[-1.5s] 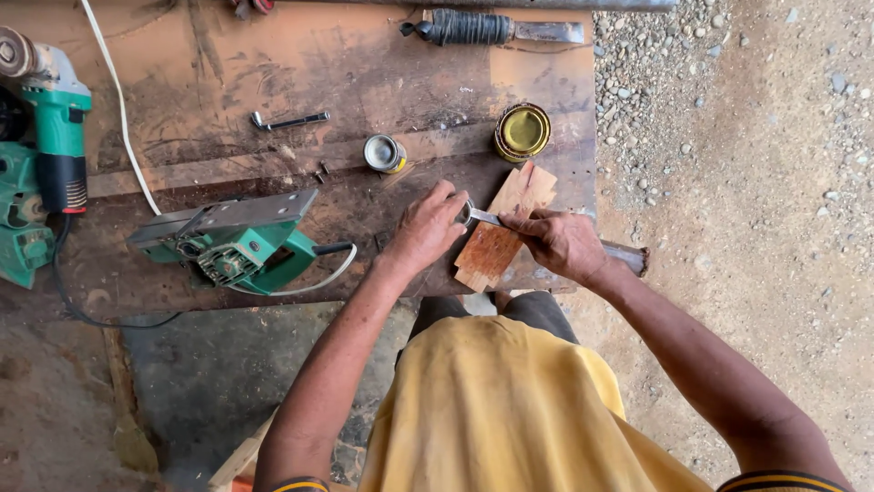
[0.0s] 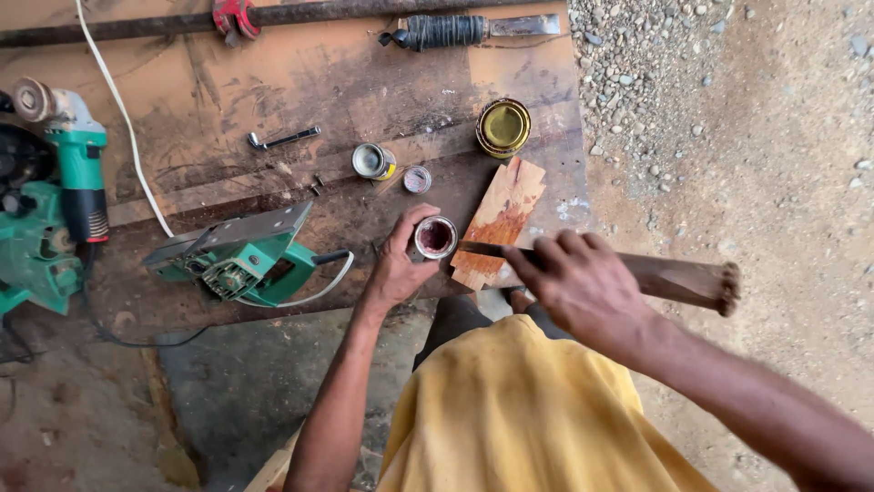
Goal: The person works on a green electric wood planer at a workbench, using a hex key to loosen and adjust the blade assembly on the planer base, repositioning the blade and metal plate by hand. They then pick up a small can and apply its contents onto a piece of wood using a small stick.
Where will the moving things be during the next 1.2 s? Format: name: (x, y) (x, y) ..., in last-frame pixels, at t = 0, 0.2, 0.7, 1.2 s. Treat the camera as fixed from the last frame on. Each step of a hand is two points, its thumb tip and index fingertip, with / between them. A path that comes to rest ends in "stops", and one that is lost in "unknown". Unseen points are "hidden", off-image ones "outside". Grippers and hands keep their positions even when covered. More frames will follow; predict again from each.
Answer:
wooden-handled chisel: (608, 269) (560, 262) (541, 260) (536, 265)
left hand: (440, 256)/(435, 211) (434, 267)/(429, 222) (441, 272)/(431, 226) (452, 268)/(443, 229)
right hand: (525, 289)/(509, 246) (488, 283)/(481, 252) (463, 280)/(468, 254) (459, 287)/(482, 278)

